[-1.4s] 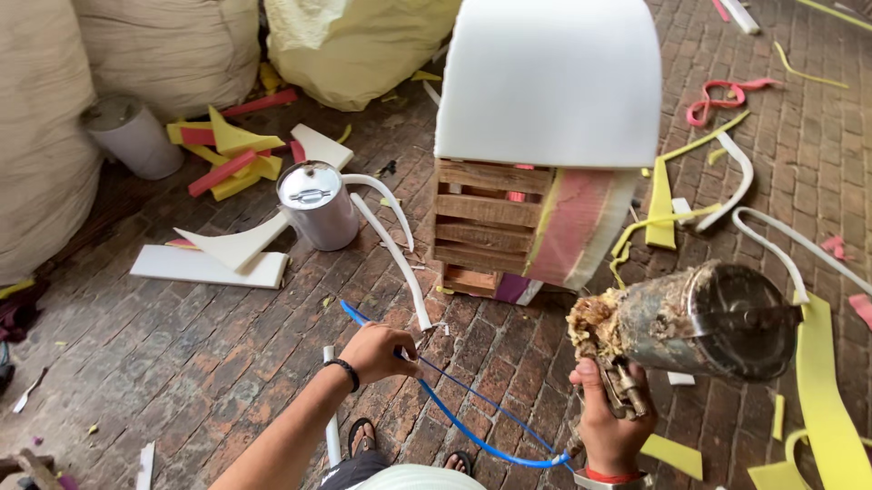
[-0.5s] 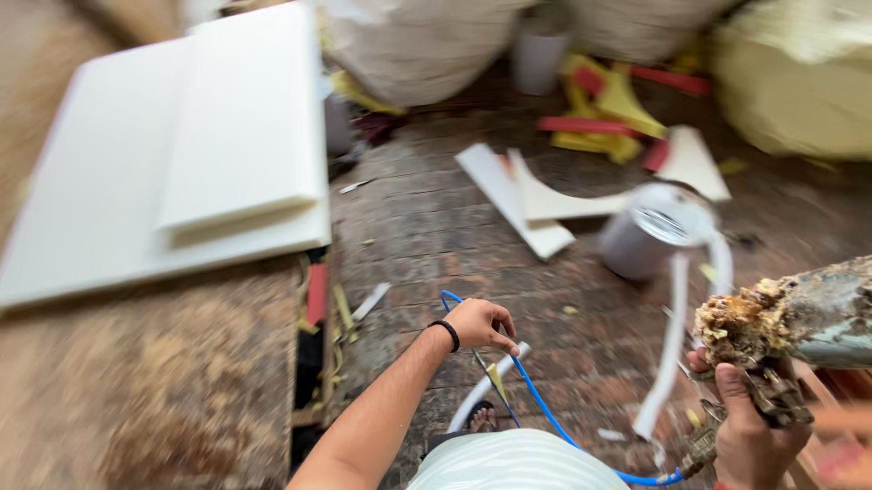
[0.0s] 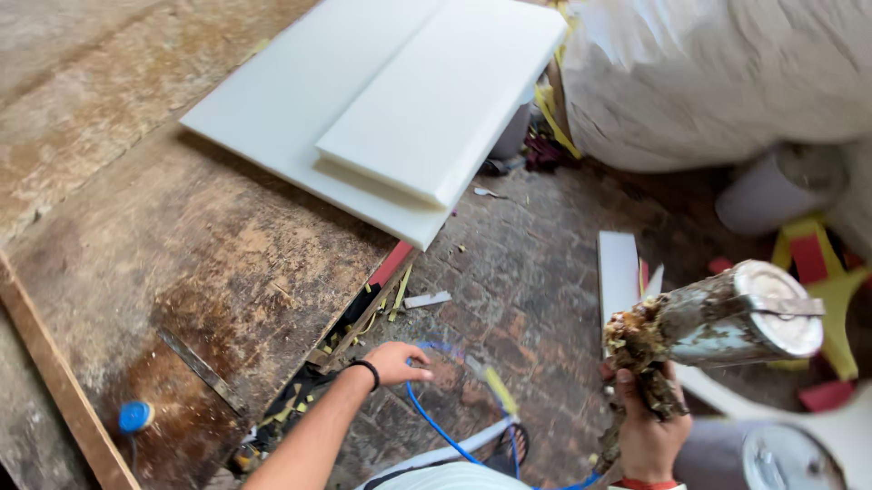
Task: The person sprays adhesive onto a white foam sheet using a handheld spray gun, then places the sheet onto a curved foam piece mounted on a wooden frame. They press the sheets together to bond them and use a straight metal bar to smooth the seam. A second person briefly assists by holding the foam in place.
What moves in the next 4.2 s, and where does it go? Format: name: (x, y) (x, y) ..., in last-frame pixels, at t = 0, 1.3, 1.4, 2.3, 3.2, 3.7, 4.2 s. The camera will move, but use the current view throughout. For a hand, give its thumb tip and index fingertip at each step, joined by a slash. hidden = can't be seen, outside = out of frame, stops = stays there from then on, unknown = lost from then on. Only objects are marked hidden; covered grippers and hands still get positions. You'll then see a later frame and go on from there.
glue-crusted metal spray gun: (695, 327) (576, 220) (574, 216) (612, 246) (626, 205) (652, 192) (648, 203)
blue air hose: (436, 427) (406, 265) (402, 269) (450, 369) (522, 377) (521, 355) (525, 367)
narrow white foam sheet: (443, 95) (442, 98) (440, 93) (367, 166) stops
left hand: (430, 380)/(427, 362) (368, 125)/(353, 138) (365, 109)/(360, 122) (447, 286)/(434, 285) (448, 348)/(435, 347) (459, 332)/(445, 331) (462, 336)/(448, 332)
right hand: (621, 371)/(639, 345) (527, 255)/(549, 246) (525, 251)/(549, 241) (577, 287)/(578, 273) (595, 246)/(597, 233) (613, 232)/(616, 220) (608, 245)/(609, 234)

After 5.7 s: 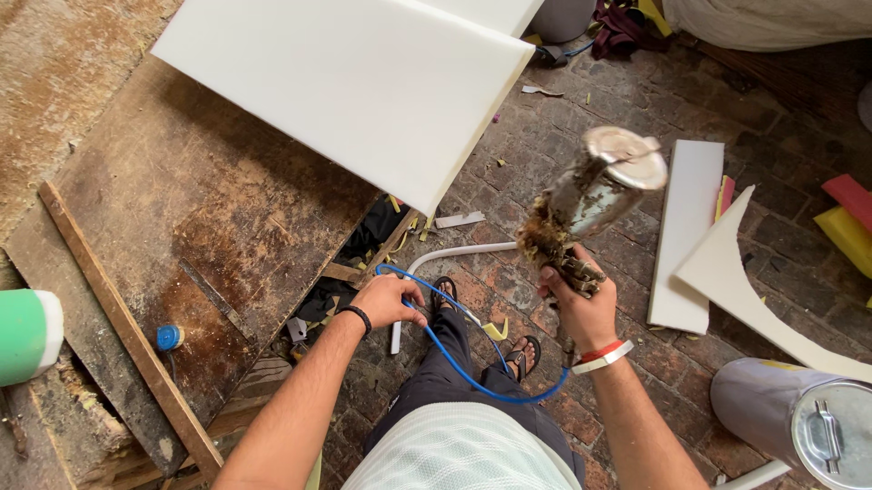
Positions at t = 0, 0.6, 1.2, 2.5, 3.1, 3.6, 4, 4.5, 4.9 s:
glue-crusted metal spray gun: (583, 204) (572, 205) (631, 172) (631, 18) outside outside (572, 1) (537, 98) (459, 50)
blue air hose: (463, 373) (476, 385) (489, 368) (480, 293) (383, 204) (389, 203) (456, 268) (473, 343) (444, 318)
left hand: (422, 326)/(416, 305) (428, 329)/(425, 305) (432, 316)/(426, 294) (398, 246)/(385, 239) (298, 188)/(300, 197) (315, 183)/(317, 197) (383, 224)/(374, 222) (398, 277)/(392, 262) (364, 265)/(359, 255)
right hand: (549, 267)/(554, 247) (545, 273)/(553, 245) (583, 238)/(592, 216) (568, 120)/(583, 90) outside (399, 3)/outside (528, 95)/(539, 72) (520, 190)/(522, 161) (453, 153)/(453, 121)

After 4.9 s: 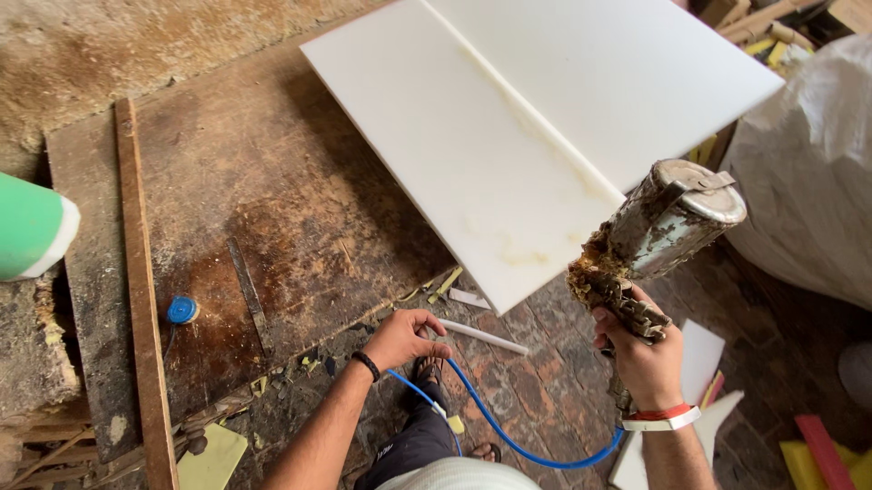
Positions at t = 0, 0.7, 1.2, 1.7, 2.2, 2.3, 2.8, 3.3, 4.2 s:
glue-crusted metal spray gun: (647, 238) (544, 39) (590, 116) (648, 240) (604, 141) (584, 117) (606, 120) (693, 249) (561, 167)
blue air hose: (507, 440) (458, 279) (487, 322) (522, 425) (497, 359) (485, 348) (488, 326) (526, 424) (470, 403)
left hand: (449, 352)/(439, 336) (382, 250)/(375, 258) (424, 273)/(412, 274) (473, 342)/(461, 329) (423, 311)/(412, 309) (416, 306)/(405, 305) (419, 283)/(407, 284) (473, 340)/(464, 328) (395, 336)/(389, 326)
right hand: (601, 312)/(608, 284) (511, 106)/(528, 84) (553, 176)/(565, 158) (614, 299)/(629, 273) (569, 209)/(576, 189) (552, 185)/(562, 164) (569, 175)/(576, 159) (644, 300)/(651, 282) (525, 246)/(531, 219)

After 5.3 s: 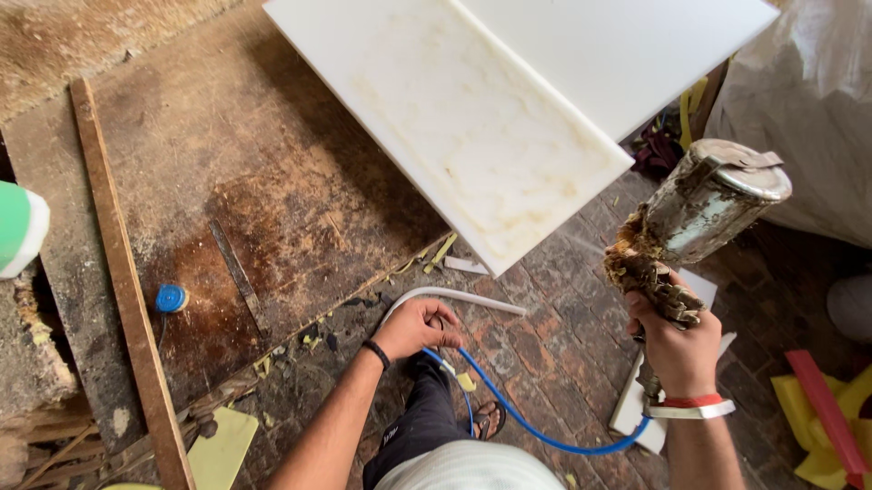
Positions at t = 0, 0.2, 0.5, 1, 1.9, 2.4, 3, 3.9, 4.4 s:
glue-crusted metal spray gun: (685, 220) (717, 188) (671, 121) outside (699, 126) (827, 169) (639, 134) (476, 319) (366, 313)
blue air hose: (531, 430) (533, 391) (510, 364) (475, 290) (522, 361) (569, 396) (497, 385) (402, 466) outside
left hand: (461, 343)/(456, 327) (452, 324)/(442, 311) (442, 287)/(433, 281) (390, 240)/(388, 251) (457, 299)/(451, 284) (489, 361)/(477, 335) (391, 389)/(381, 363) (255, 483)/(270, 473) outside
right hand: (636, 292)/(645, 265) (657, 261)/(676, 236) (618, 201)/(627, 180) (526, 73)/(533, 49) (642, 211)/(656, 185) (731, 243)/(748, 212) (584, 211)/(591, 183) (463, 347)/(483, 322) (390, 335)/(397, 311)

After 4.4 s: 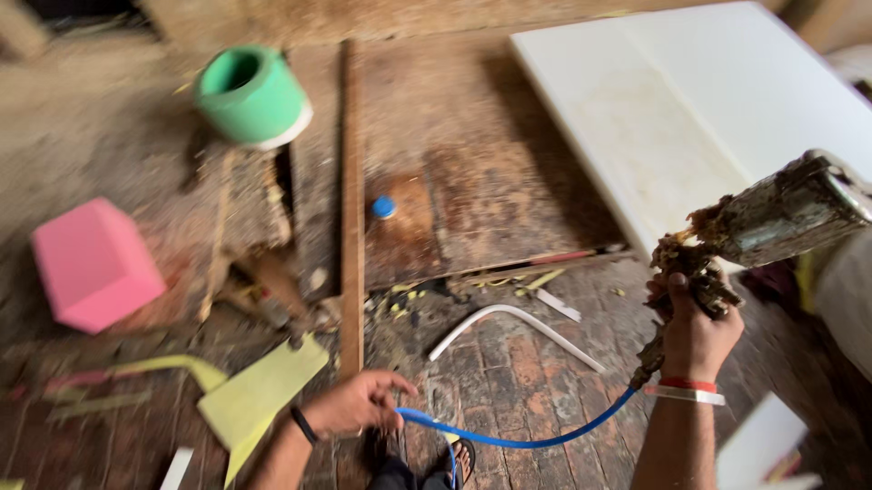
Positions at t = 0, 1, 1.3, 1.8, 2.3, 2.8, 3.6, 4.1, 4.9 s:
glue-crusted metal spray gun: (747, 229) (274, 156) (266, 165) (278, 190) (278, 190) (278, 190) hidden hidden hidden
blue air hose: (518, 444) (296, 317) (304, 326) (286, 331) stops
narrow white foam sheet: (629, 136) (629, 136) (629, 136) (629, 136) (629, 136) (629, 136) (661, 162) (662, 126) outside
left hand: (401, 424)/(414, 396) (214, 395)/(217, 384) (237, 416)/(242, 406) (267, 365)/(276, 356) (417, 348)/(424, 339) (598, 350)/(607, 350) (688, 269)/(686, 257) (803, 210)/(790, 199) outside
right hand: (679, 275)/(686, 261) (280, 194)/(304, 185) (285, 208)/(302, 191) (298, 270)/(312, 256) (495, 410)/(500, 405) (681, 453)/(679, 443) (691, 410)/(687, 403) (695, 450)/(692, 445) outside

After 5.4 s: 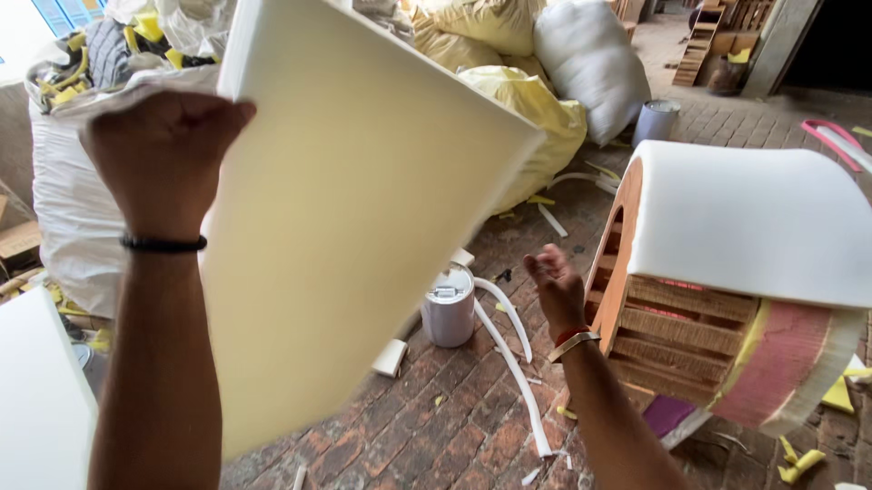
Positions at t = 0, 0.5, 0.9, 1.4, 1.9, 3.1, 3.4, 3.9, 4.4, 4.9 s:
narrow white foam sheet: (347, 218) (444, 306) (424, 340) (448, 362) (647, 424) (732, 406) (728, 391) (710, 399) (726, 418) (726, 411)
left hand: (231, 118)/(218, 116) (327, 286)/(324, 284) (369, 304)/(362, 298) (368, 328)/(362, 315) (526, 355)/(523, 357) (610, 326)/(605, 337) (607, 321)/(604, 332) (602, 344)/(602, 356) (602, 366)/(605, 375) (606, 361)/(609, 371)
right hand: (530, 255)/(545, 245) (585, 284)/(592, 280) (553, 305)/(564, 303) (579, 369)/(585, 362) (843, 476)/(852, 477) (871, 391)/outside (859, 379)/(863, 402) (869, 371)/outside (855, 353)/outside (850, 352)/outside

